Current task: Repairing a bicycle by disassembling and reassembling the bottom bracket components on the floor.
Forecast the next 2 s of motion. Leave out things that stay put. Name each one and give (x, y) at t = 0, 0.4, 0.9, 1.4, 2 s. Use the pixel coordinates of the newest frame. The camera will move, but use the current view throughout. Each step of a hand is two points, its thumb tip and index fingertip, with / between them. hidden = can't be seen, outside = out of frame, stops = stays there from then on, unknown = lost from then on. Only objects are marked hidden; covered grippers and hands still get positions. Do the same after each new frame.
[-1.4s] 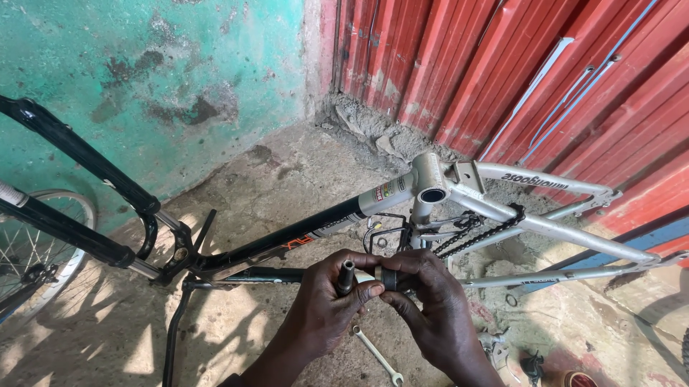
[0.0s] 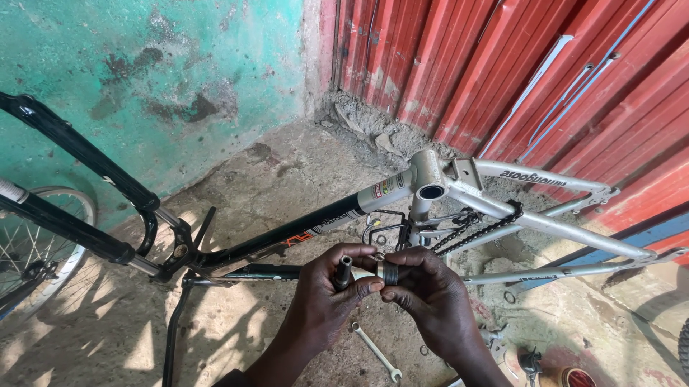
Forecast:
left hand: (382, 289)/(375, 251) (380, 291)/(371, 281) (378, 289)/(370, 286) (381, 288)/(374, 282) (382, 290)/(384, 284)

